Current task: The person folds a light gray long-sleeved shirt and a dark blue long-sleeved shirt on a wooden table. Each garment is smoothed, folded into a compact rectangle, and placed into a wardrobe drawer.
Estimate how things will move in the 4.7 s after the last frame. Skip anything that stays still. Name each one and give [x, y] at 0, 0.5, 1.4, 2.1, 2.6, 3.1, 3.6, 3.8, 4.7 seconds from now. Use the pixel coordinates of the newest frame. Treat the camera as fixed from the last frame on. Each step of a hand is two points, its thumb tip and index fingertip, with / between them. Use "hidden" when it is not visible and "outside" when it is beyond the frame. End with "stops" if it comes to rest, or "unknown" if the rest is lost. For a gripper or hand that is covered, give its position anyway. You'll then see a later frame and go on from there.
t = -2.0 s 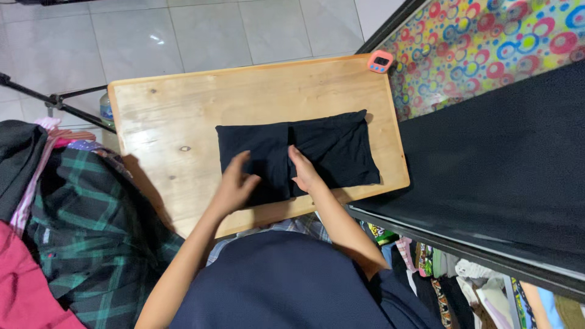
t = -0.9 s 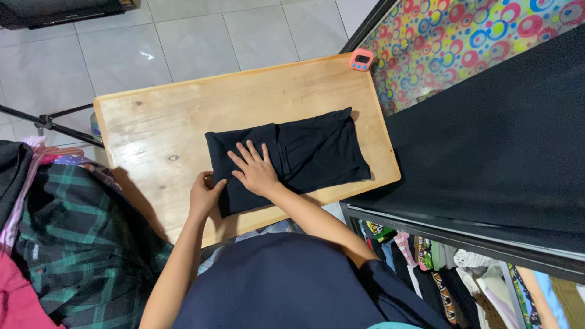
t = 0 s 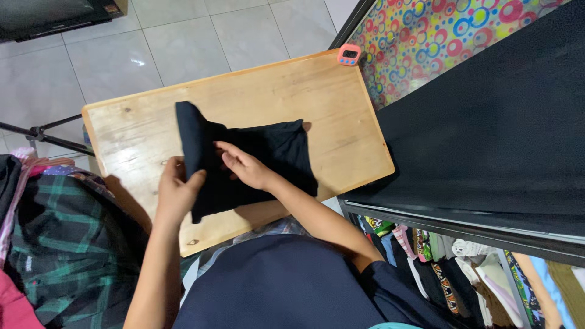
dark navy crew-neck shirt: [245, 164] [271, 158] [277, 159] [270, 164] [219, 108] [238, 162] [243, 166] [242, 163] [242, 156]
left hand: [203, 170]/[194, 160] [232, 177]/[224, 165] [255, 184]/[244, 177] [246, 189]/[237, 172] [202, 171]/[212, 153] [208, 190]/[200, 182] [208, 181]/[207, 177] [198, 149]/[199, 150] [198, 143]/[195, 146]
right hand: [223, 158]/[217, 144] [298, 152]/[300, 136] [259, 162]/[264, 141] [248, 134]/[253, 122] [285, 144]/[281, 128] [280, 164]/[282, 160] [283, 149]/[288, 148] [277, 126]/[284, 124] [279, 115]/[279, 118]

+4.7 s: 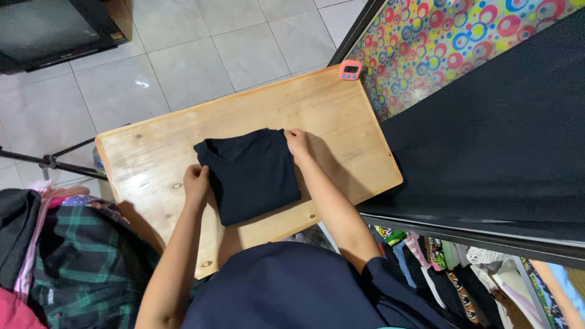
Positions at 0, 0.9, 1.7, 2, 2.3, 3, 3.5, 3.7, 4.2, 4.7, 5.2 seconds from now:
dark navy crew-neck shirt: [250, 175] [239, 179] [351, 222] [481, 265] outside outside outside outside outside outside hidden
left hand: [206, 165]/[204, 167] [223, 195]/[225, 197] [363, 254]/[362, 232] [528, 321]/[534, 285] outside outside outside outside [462, 306]/[471, 288] outside outside
right hand: [285, 131]/[285, 134] [283, 177]/[290, 173] [424, 279]/[428, 258] outside outside outside outside outside [556, 308]/[554, 299] [371, 288]/[364, 282] outside

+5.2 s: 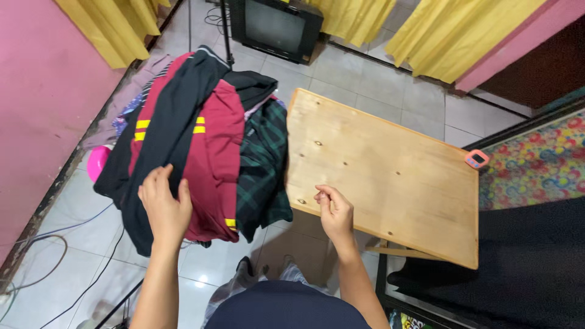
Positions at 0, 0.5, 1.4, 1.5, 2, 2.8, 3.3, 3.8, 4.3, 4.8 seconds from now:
black shirt with gray stitching: [169, 137] [167, 132] [217, 163] [237, 168] [323, 180] [406, 134] [349, 180] [343, 177] [357, 176] [369, 180]
left hand: [186, 183]/[170, 166] [160, 147]/[157, 148] [228, 183]/[228, 184] [243, 183]/[246, 184] [339, 161]/[339, 159] [389, 128]/[386, 125] [327, 182]/[328, 172] [320, 185]/[318, 177] [346, 162]/[352, 158] [353, 201]/[354, 194]
right hand: [324, 193]/[319, 187] [303, 186]/[298, 180] [260, 203]/[255, 192] [257, 206]/[255, 193] [298, 215]/[302, 204] [412, 182]/[410, 184] [389, 193]/[387, 194] [382, 207]/[381, 205] [392, 202]/[392, 204] [412, 223]/[410, 216]

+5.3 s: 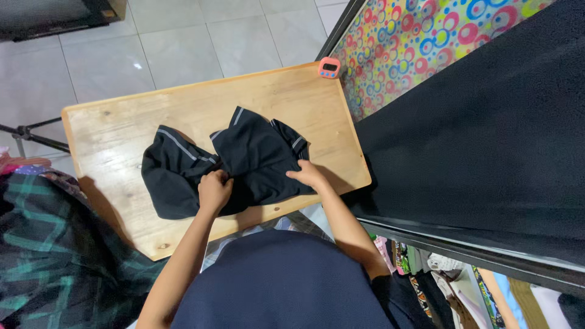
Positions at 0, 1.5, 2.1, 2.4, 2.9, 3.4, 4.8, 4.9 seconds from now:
black shirt with gray stitching: [233, 169] [256, 144] [262, 63] [232, 140] [222, 136] [216, 145] [201, 155] [201, 155]
left hand: [233, 179]/[226, 176] [166, 140]/[159, 145] [132, 108]/[134, 100] [216, 199]/[212, 196] [224, 201]/[219, 201] [155, 206]/[160, 204] [140, 150]/[118, 138] [153, 157]/[134, 141]
right hand: [289, 172]/[294, 164] [324, 112]/[324, 95] [359, 86]/[362, 62] [316, 171]/[312, 158] [259, 194]/[254, 174] [256, 188]/[248, 183] [229, 159]/[228, 151] [235, 156]/[234, 150]

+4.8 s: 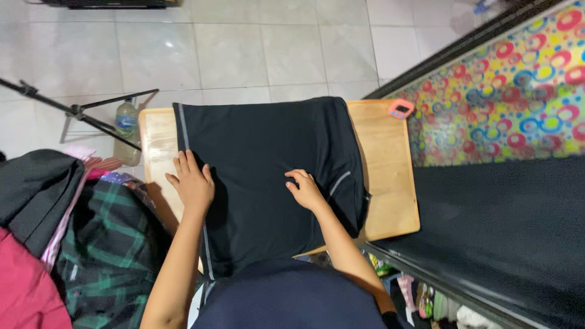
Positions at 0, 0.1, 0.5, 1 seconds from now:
left hand: [206, 166]/[187, 151] [219, 174]/[203, 157] [289, 225]/[289, 205] [340, 231]/[327, 216]
right hand: [288, 184]/[286, 175] [296, 181]/[293, 174] [351, 197]/[360, 183] [346, 211]/[353, 194]

